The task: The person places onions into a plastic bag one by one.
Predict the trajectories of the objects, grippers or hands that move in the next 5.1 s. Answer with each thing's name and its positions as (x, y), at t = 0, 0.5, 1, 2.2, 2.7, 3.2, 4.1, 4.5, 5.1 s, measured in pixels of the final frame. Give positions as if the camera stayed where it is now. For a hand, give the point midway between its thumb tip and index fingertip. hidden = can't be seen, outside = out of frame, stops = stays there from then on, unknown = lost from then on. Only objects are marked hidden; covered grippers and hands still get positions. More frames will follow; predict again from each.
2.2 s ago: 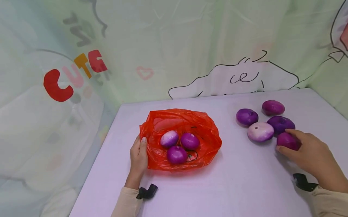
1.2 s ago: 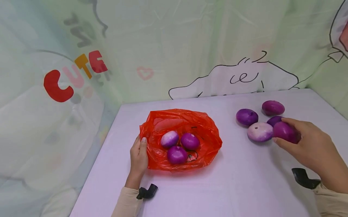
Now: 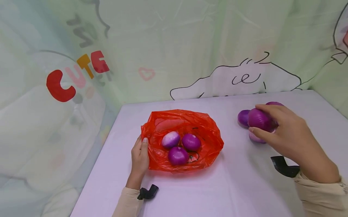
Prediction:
magenta-purple onion: (260, 119) (245, 118) (229, 119) (199, 126) (186, 126) (182, 126) (181, 127) (181, 131) (184, 130)
right hand: (261, 120) (246, 119) (230, 119) (200, 126) (188, 127) (186, 127) (185, 127) (186, 128) (190, 125)

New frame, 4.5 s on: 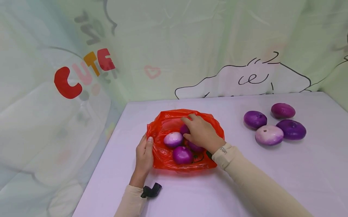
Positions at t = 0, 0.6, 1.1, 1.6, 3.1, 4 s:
pale pinkish-white onion: (269, 135) (269, 135) (269, 135) hidden (264, 138) (258, 129)
right hand: (190, 128) (195, 125) (222, 120) (260, 122) (268, 136) (262, 127)

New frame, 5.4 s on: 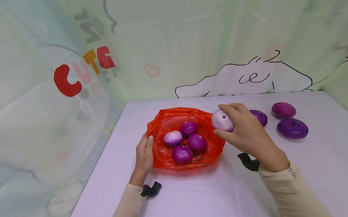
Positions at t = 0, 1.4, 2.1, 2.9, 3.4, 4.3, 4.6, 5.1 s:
pale pinkish-white onion: (223, 121) (187, 128) (170, 140) (165, 146) stops
right hand: (225, 119) (190, 127) (173, 140) (169, 145) (170, 146) (177, 142) (190, 134) (231, 108)

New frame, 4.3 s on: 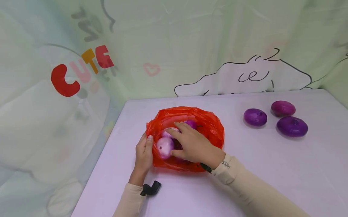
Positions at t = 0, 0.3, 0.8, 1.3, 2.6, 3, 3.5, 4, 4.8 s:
violet onion: (255, 118) (255, 118) (255, 118) (255, 118) (250, 113) (248, 112) (244, 112) (238, 112) (226, 116)
right hand: (177, 142) (190, 133) (231, 106) (253, 109) (251, 112) (249, 111) (244, 111) (238, 110) (226, 116)

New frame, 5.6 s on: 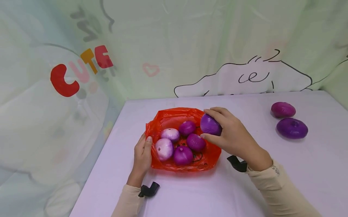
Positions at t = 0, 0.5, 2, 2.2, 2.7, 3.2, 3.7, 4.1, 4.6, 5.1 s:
violet onion: (211, 125) (189, 130) (182, 138) stops
large dark purple onion: (292, 128) (292, 128) (292, 128) (292, 128) (292, 128) (292, 128) (287, 126) (287, 125) (287, 124) (279, 122)
right hand: (210, 124) (191, 130) (200, 126) (218, 120) (272, 113) (290, 119) (291, 123) (291, 123) (291, 120) (280, 118)

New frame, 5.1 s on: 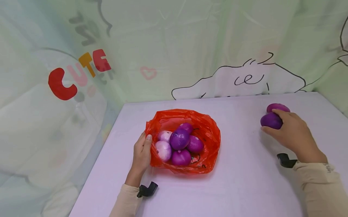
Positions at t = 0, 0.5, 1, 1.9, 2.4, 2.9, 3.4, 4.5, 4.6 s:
large dark purple onion: (272, 122) (256, 119) (238, 121) (207, 123) (188, 116) (174, 118) (171, 121) (175, 125) (175, 125)
right hand: (275, 118) (258, 117) (241, 119) (209, 121) (191, 115) (177, 117) (175, 120) (180, 124) (181, 123)

